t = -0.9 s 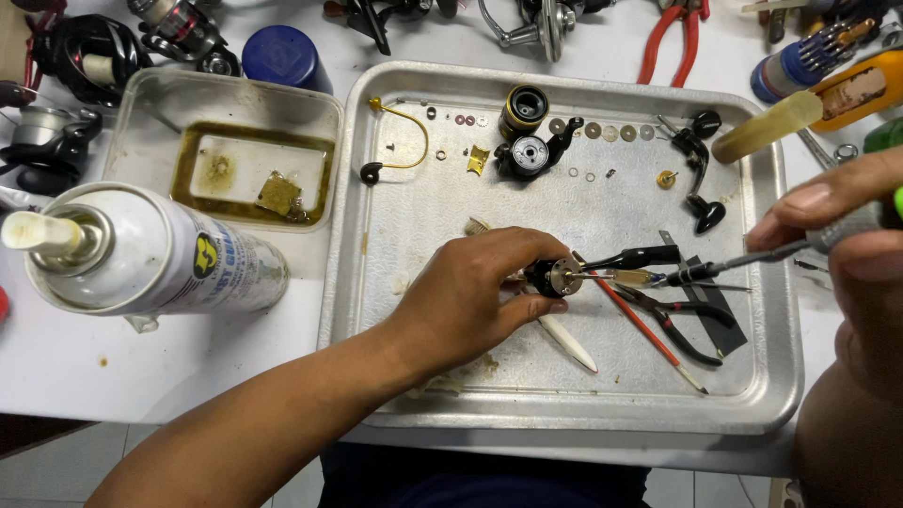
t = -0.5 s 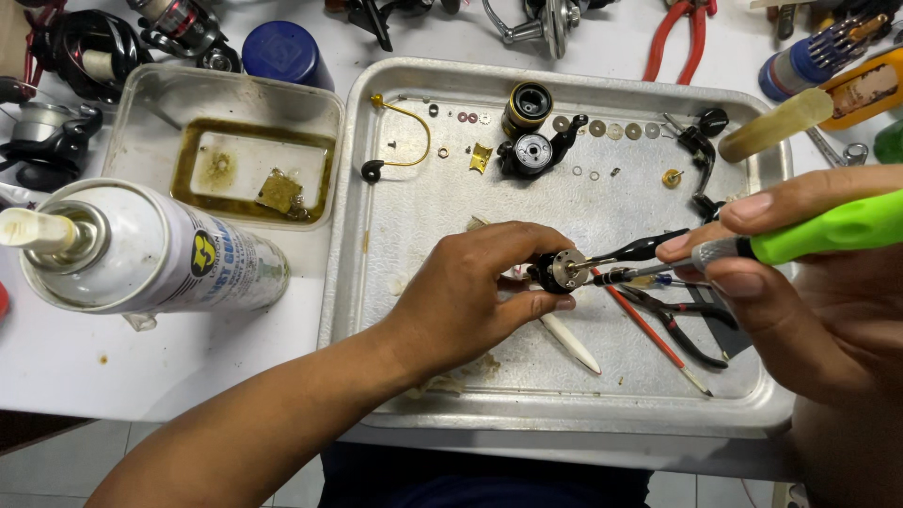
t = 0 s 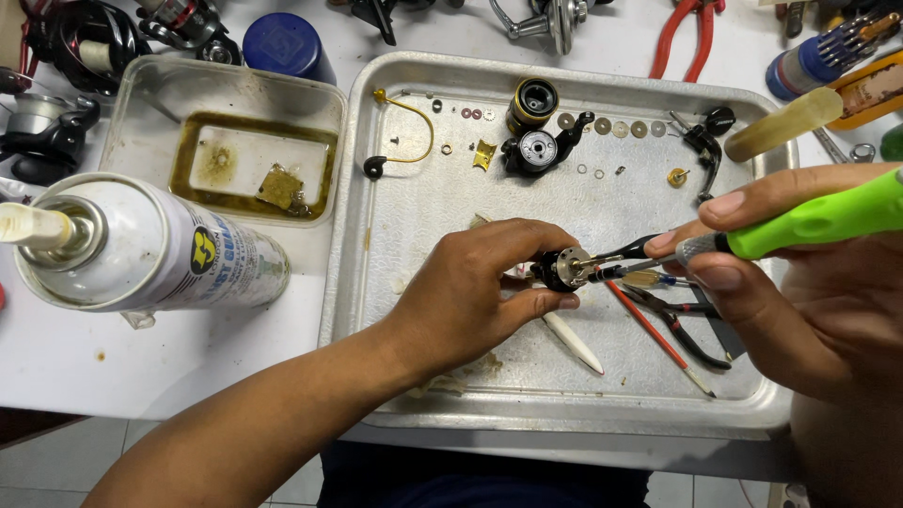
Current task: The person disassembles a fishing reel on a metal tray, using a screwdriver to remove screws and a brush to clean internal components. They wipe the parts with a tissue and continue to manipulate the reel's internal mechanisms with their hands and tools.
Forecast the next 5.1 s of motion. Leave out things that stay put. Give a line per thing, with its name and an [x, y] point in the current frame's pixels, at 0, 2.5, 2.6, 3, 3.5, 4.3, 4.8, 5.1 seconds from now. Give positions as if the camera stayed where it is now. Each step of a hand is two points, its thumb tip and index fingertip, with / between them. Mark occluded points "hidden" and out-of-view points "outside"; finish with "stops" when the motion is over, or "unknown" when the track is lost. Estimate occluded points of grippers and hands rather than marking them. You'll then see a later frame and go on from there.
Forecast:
green-handled screwdriver: [714, 247] [709, 285] [710, 283] [703, 284] [704, 293] [678, 299] [680, 302] [680, 309]
right hand: [710, 249]/[745, 203] [816, 275]/[867, 209] outside/[892, 211] [825, 289]/[855, 204] [803, 332]/[848, 231] [850, 303]/[781, 270] [807, 317]/[808, 277] [748, 349]/[836, 288]

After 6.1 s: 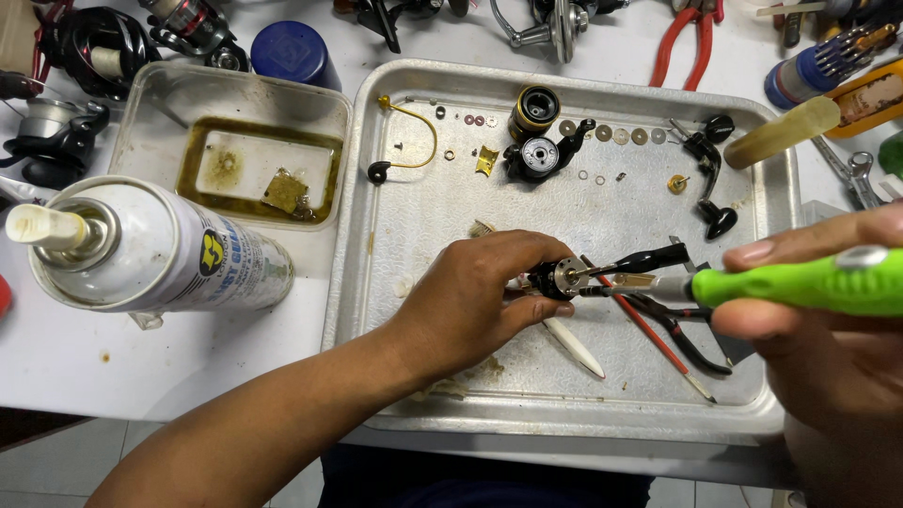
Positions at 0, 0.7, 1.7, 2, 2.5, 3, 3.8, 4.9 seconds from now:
green-handled screwdriver: [686, 288] [697, 297] [655, 294] [651, 293] [647, 300] [644, 300] [653, 291] [667, 290]
left hand: [570, 312]/[572, 271] [570, 315]/[572, 273] [567, 303]/[564, 267] [570, 297]/[561, 257] [569, 296]/[558, 269] [572, 296]/[555, 270] [571, 297]/[545, 269] [571, 305]/[555, 271]
right hand: [741, 312]/[863, 213] [830, 324]/[839, 228] [749, 307]/[810, 287] [699, 325]/[817, 307] [793, 342]/[822, 315] [744, 330]/[818, 296] [717, 320]/[836, 276] [816, 300]/[787, 253]

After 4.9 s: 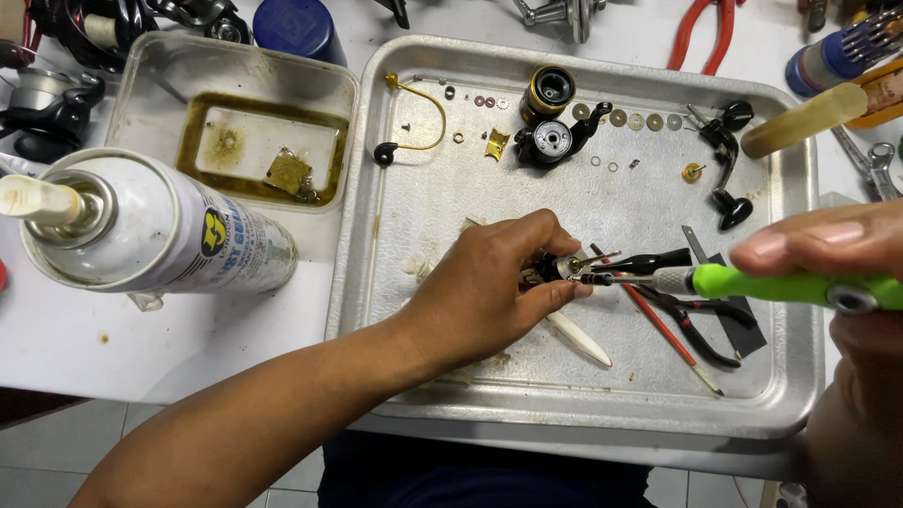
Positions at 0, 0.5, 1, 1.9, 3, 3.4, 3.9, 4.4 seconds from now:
green-handled screwdriver: [684, 281] [679, 290] [669, 289] [670, 299] [664, 298] [678, 297] [671, 292] [856, 231]
right hand: [842, 294]/[813, 244] [819, 325]/[827, 270] [861, 275]/[823, 184] [807, 366]/[875, 313] [841, 312]/[826, 168] [868, 298]/[838, 264] [784, 339]/[848, 293] outside

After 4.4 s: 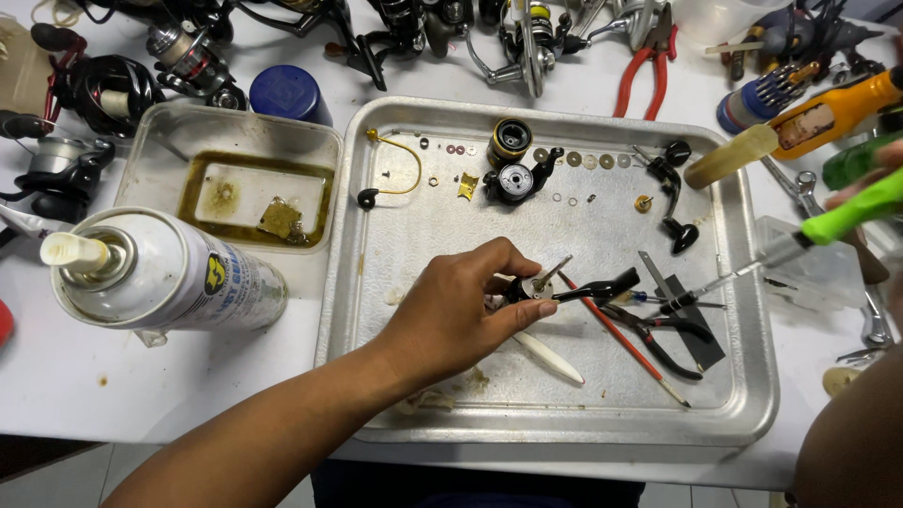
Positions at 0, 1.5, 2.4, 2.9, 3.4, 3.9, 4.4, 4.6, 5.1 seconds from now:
green-handled screwdriver: [790, 246] [689, 254] [689, 254] [689, 254] [689, 254] [689, 254] [689, 254] [689, 254] [708, 267]
fishing reel body with black foot: [528, 291] hidden [556, 317] stops
white tissue: hidden outside outside outside outside [883, 248] [853, 266] [787, 259] [756, 281]
left hand: [551, 311]/[535, 276] [816, 240]/[777, 207] outside [888, 125]/[888, 135] [746, 102]/[765, 127] [851, 322]/[811, 270] [798, 264]/[757, 204] [684, 283]/[688, 248] [692, 257]/[692, 247]
right hand: [900, 170]/[860, 160] outside unknown

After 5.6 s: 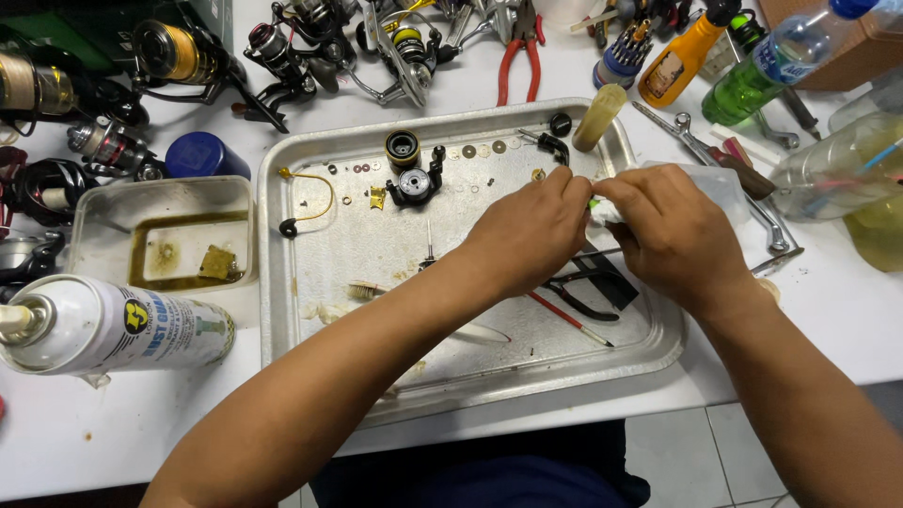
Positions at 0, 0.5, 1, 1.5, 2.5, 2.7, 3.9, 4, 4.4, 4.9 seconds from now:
green-handled screwdriver: [591, 206] [560, 226] [457, 211] [485, 219] [563, 170] [563, 179] [554, 199] stops
fishing reel body with black foot: [429, 264] [429, 264] [429, 264] [429, 264] [447, 273] [432, 268] [383, 268] [380, 268] [378, 269] [372, 273]
white tissue: [607, 216] [622, 196] [676, 191] [724, 186] stops
left hand: [581, 213]/[574, 208] [531, 230]/[532, 229] [458, 221]/[458, 220] [484, 232]/[490, 218] [479, 287]/[453, 246] [476, 276]/[460, 245] [441, 262]/[446, 239] [439, 261]/[444, 242] stops
right hand: [631, 204]/[608, 192] [635, 175]/[606, 153] [673, 178]/[657, 122] [542, 200]/[555, 127] [633, 118]/[649, 80] [638, 129]/[661, 87] [625, 169]/[646, 130] [622, 171]/[641, 135] [626, 173]/[628, 165] [617, 173]/[622, 166]

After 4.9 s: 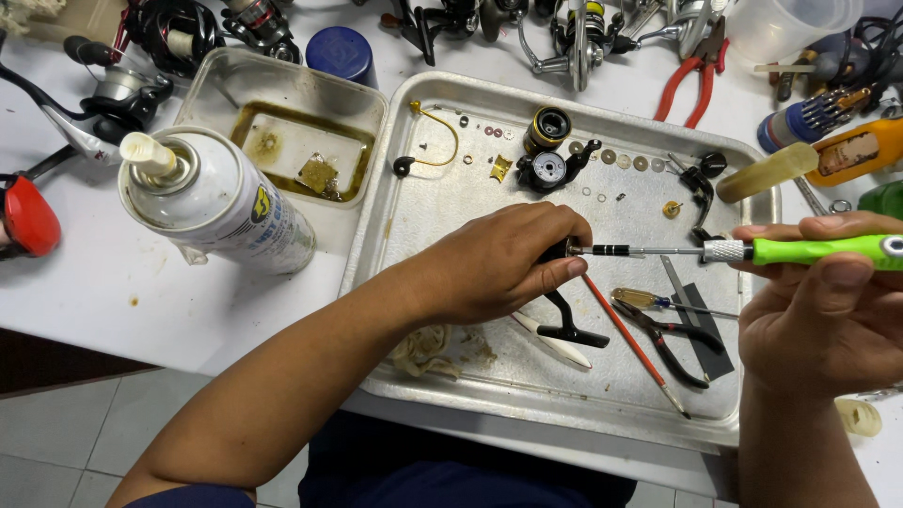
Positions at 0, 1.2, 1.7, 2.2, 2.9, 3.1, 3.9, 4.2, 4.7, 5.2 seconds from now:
green-handled screwdriver: [734, 251] [682, 336] [687, 327] [683, 348] [689, 348] [678, 354] [670, 338] [685, 350] [673, 345] [688, 339]
fishing reel body with black foot: [556, 258] [537, 304] [538, 296] [543, 314] [541, 309] stops
left hand: [579, 267]/[582, 250] [553, 306]/[542, 283] [551, 300]/[541, 276] [558, 316]/[540, 293] [555, 314]/[540, 289] [553, 310]/[537, 287] [549, 305]/[533, 281] [552, 312]/[536, 288] stops
right hand: [860, 250]/[844, 241] [715, 356]/[698, 331] [710, 352]/[721, 325] [705, 366]/[692, 334] [711, 358]/[719, 344] [698, 368]/[699, 342] [687, 365]/[689, 325] [717, 366]/[714, 341] [698, 359]/[680, 336] [726, 350]/[718, 339]

